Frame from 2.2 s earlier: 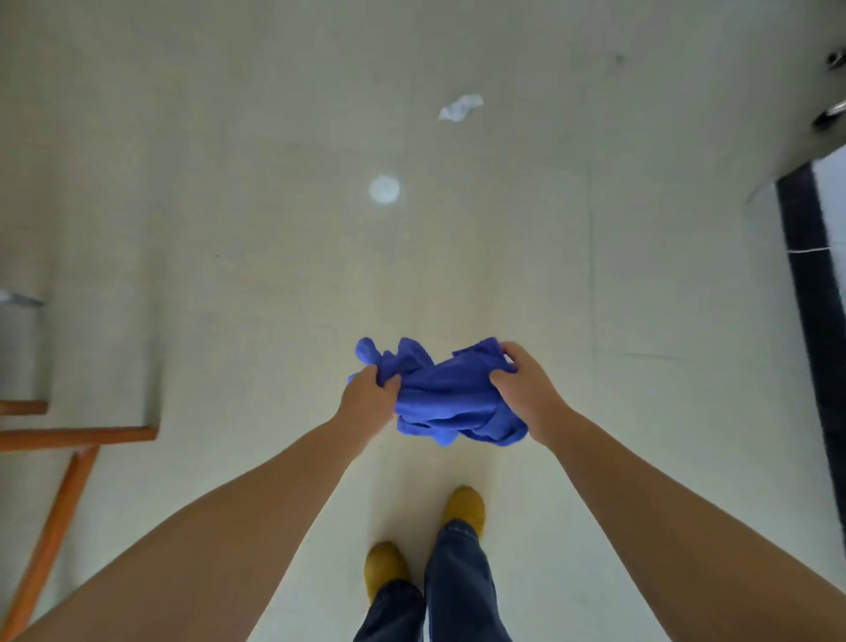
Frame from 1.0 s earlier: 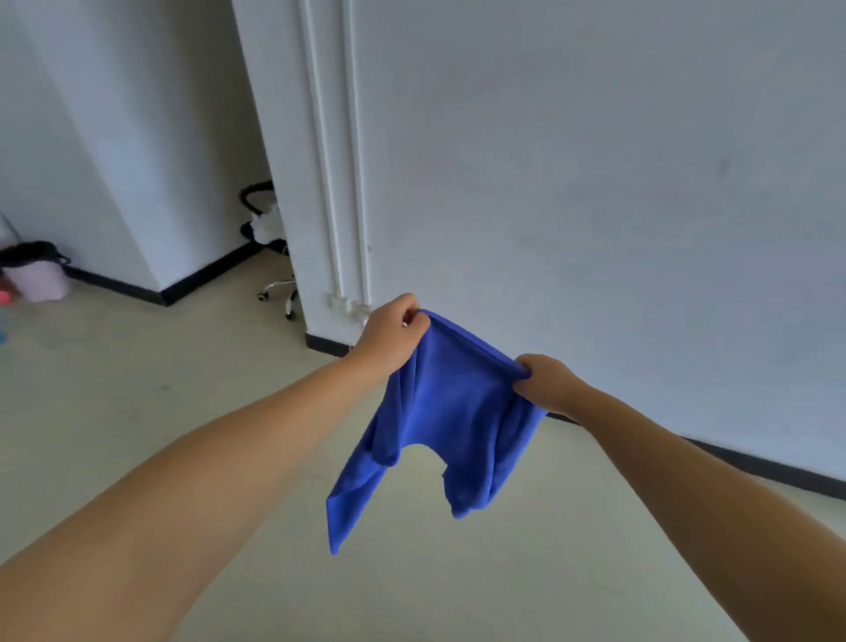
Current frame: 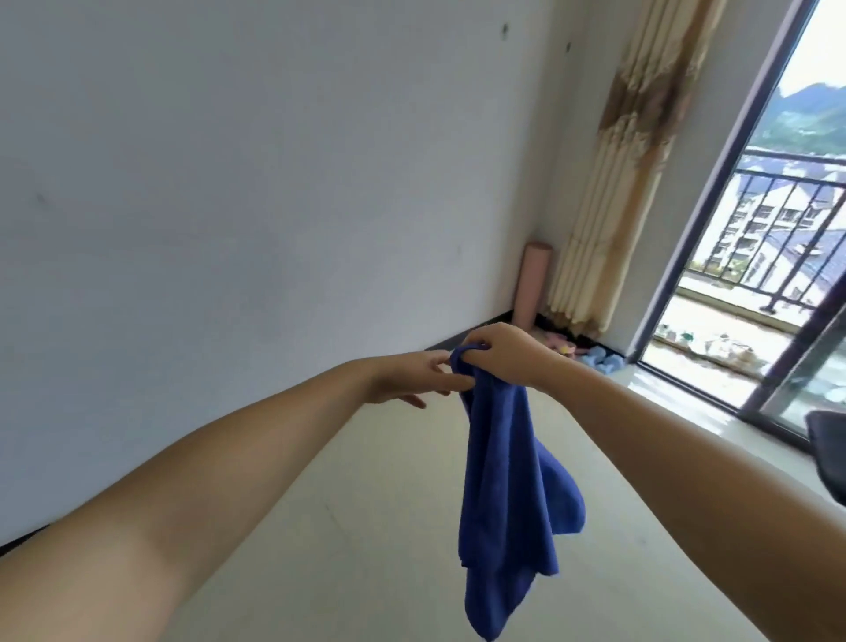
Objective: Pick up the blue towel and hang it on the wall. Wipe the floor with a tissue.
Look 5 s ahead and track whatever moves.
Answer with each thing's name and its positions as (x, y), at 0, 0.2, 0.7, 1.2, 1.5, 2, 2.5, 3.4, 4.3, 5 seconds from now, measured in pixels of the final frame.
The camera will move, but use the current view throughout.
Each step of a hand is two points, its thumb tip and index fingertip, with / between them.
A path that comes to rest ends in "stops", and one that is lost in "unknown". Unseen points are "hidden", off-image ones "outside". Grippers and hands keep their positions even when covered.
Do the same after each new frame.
blue towel: (509, 483) (568, 422) (622, 322) (622, 243) (584, 226) (536, 159) (510, 99) (488, 96) (503, 104) hidden
left hand: (474, 381)/(473, 370) (545, 329)/(553, 336) (652, 238)/(653, 246) (628, 190)/(625, 198) (587, 173)/(582, 181) (540, 109)/(530, 117) (513, 53)/(504, 59) (494, 41)/(493, 41) (486, 144)/(472, 141) (546, 296)/(537, 299)
right hand: (463, 352)/(460, 361) (553, 309)/(554, 319) (669, 240)/(670, 255) (638, 192)/(641, 203) (599, 172)/(599, 180) (549, 111)/(548, 118) (524, 52)/(524, 56) (501, 48)/(502, 52) (486, 146)/(477, 142) (527, 276)/(517, 285)

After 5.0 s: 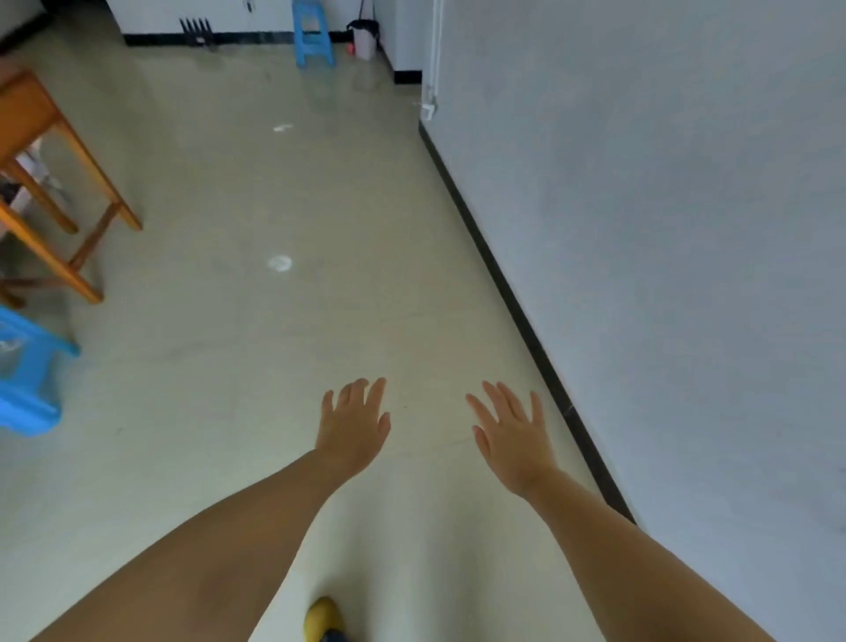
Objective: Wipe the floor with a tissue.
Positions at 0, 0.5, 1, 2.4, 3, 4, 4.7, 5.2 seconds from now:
left hand: (386, 407)/(380, 370) (250, 349)/(247, 324) (242, 219)/(238, 203) (205, 64)/(203, 64) (223, 23)/(223, 21) outside outside outside
right hand: (481, 426)/(478, 410) (318, 338)/(319, 319) (304, 212)/(304, 204) (246, 63)/(248, 62) (255, 26)/(259, 27) outside outside outside

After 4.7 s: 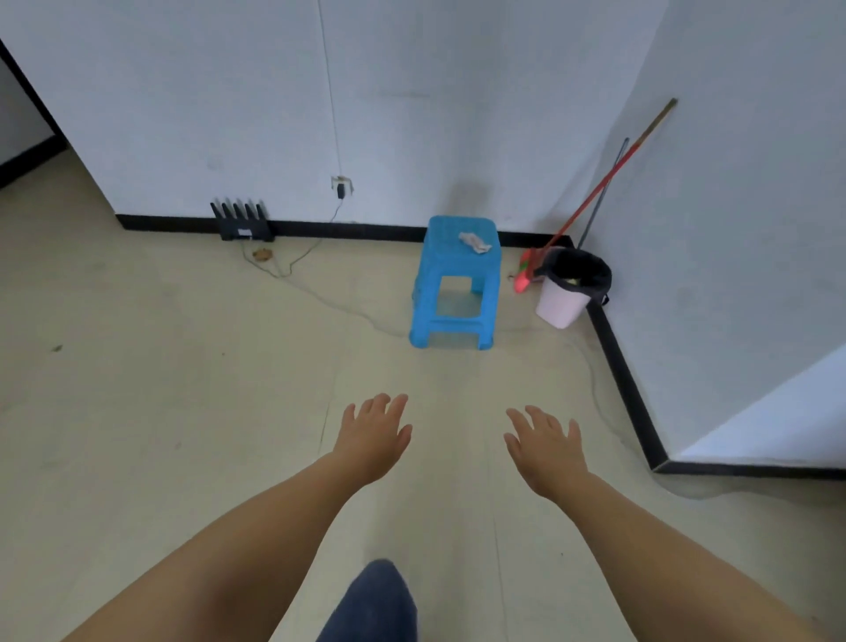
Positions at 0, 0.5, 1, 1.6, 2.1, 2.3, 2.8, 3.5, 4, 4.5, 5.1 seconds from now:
white tissue: (475, 242) (475, 242) (475, 242) (470, 246) (467, 231) (446, 208) (371, 200) (272, 426) outside hidden hidden
left hand: (408, 421)/(403, 391) (413, 248)/(413, 236) (450, 229)/(446, 224) (449, 265)/(449, 255) (447, 248)/(447, 247) (426, 224)/(424, 226) (353, 228)/(343, 235) (369, 557)/(335, 601) outside unknown
right hand: (510, 429)/(510, 405) (481, 264)/(484, 254) (496, 233)/(496, 232) (471, 255)/(470, 247) (473, 228)/(470, 232) (455, 206)/(448, 210) (381, 194)/(379, 202) (282, 398)/(275, 418) outside unknown

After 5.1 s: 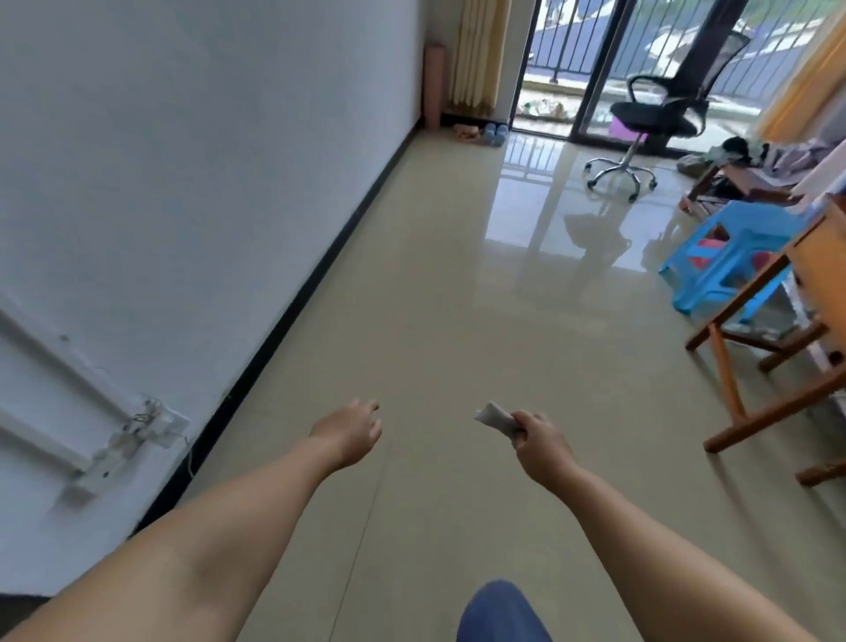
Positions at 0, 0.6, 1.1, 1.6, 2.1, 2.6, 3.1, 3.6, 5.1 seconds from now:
white tissue: (498, 420) (392, 287) (327, 335) (301, 377) (305, 413) (288, 363) (269, 400) (326, 449) (285, 377)
left hand: (379, 415)/(376, 402) (332, 337)/(324, 341) (315, 365)/(316, 373) (300, 413)/(290, 416) (287, 418)/(275, 422) (276, 425)/(264, 426) (260, 431)/(255, 434) (263, 464)/(255, 471) (265, 440)/(250, 445)
right hand: (519, 432)/(507, 427) (406, 282)/(398, 287) (334, 327)/(331, 333) (316, 383)/(304, 381) (319, 416)/(306, 418) (287, 375)/(281, 366) (280, 402)/(266, 403) (334, 437)/(326, 451) (290, 384)/(281, 381)

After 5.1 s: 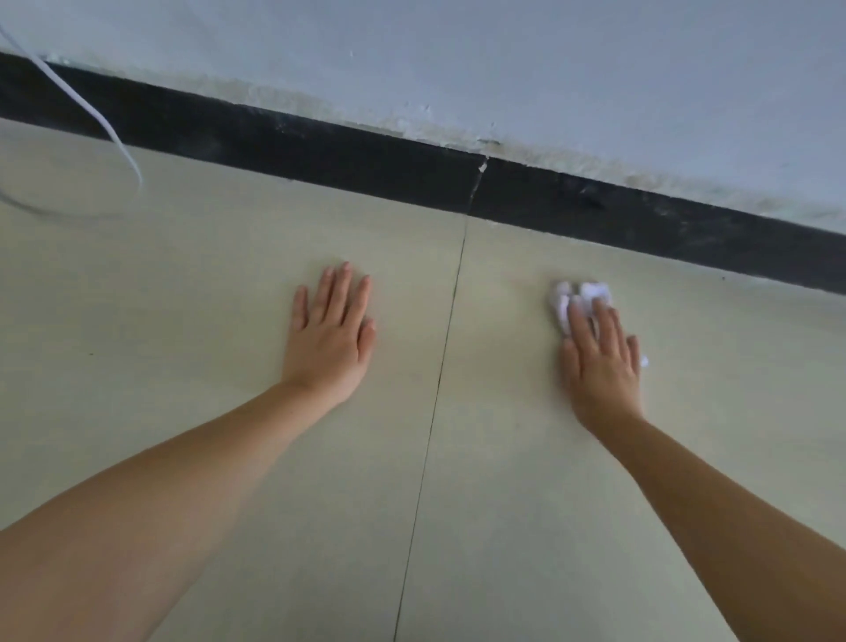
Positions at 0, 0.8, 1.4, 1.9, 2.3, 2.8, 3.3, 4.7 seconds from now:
white tissue: (588, 312) (709, 397) (783, 492) (434, 513) (712, 426) (739, 426) (557, 318) (741, 447)
left hand: (369, 320)/(361, 280) (366, 320)/(359, 276) (364, 317)/(361, 275) (369, 318)/(364, 275) (500, 391)/(512, 340) (495, 399)/(508, 343) (543, 418)/(538, 364) (657, 451)/(642, 404)
right hand: (566, 336)/(570, 301) (661, 396)/(696, 376) (742, 479)/(775, 464) (444, 565)/(422, 517) (663, 418)/(700, 405) (699, 446)/(734, 411) (557, 349)/(539, 307) (726, 496)/(706, 450)

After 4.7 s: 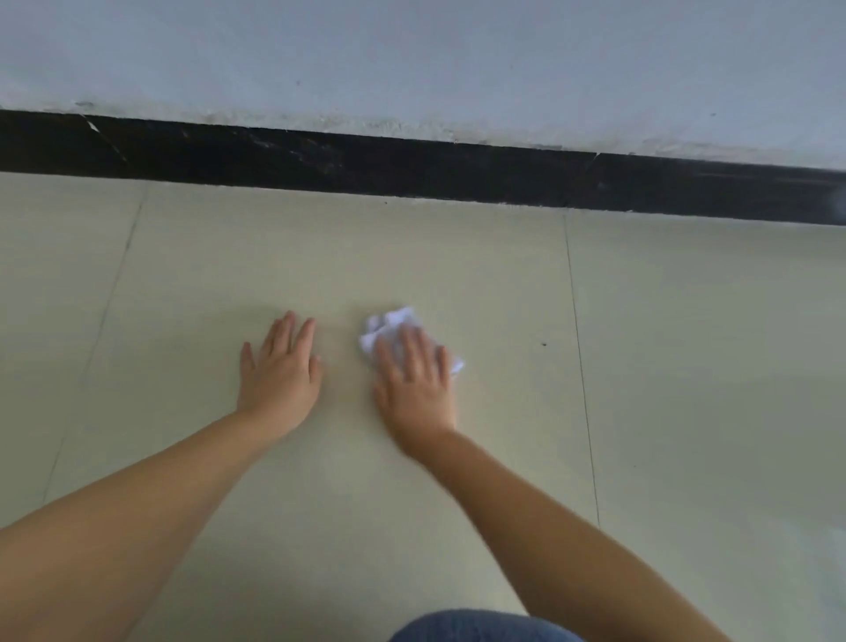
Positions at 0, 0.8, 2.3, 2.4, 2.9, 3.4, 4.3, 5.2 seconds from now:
white tissue: (403, 342) (305, 485) (481, 308) (539, 279) (487, 273) (729, 280) (556, 260) (484, 436)
left hand: (312, 353)/(306, 316) (310, 353)/(310, 342) (431, 367)/(426, 318) (438, 358)/(434, 310) (492, 357)/(464, 303) (501, 362)/(467, 300) (486, 370)/(459, 304) (474, 344)/(462, 302)
right hand: (379, 383)/(385, 352) (311, 537)/(297, 499) (472, 328)/(461, 300) (529, 300)/(522, 269) (474, 301)/(464, 268) (688, 280)/(706, 263) (530, 282)/(536, 249) (485, 479)/(470, 437)

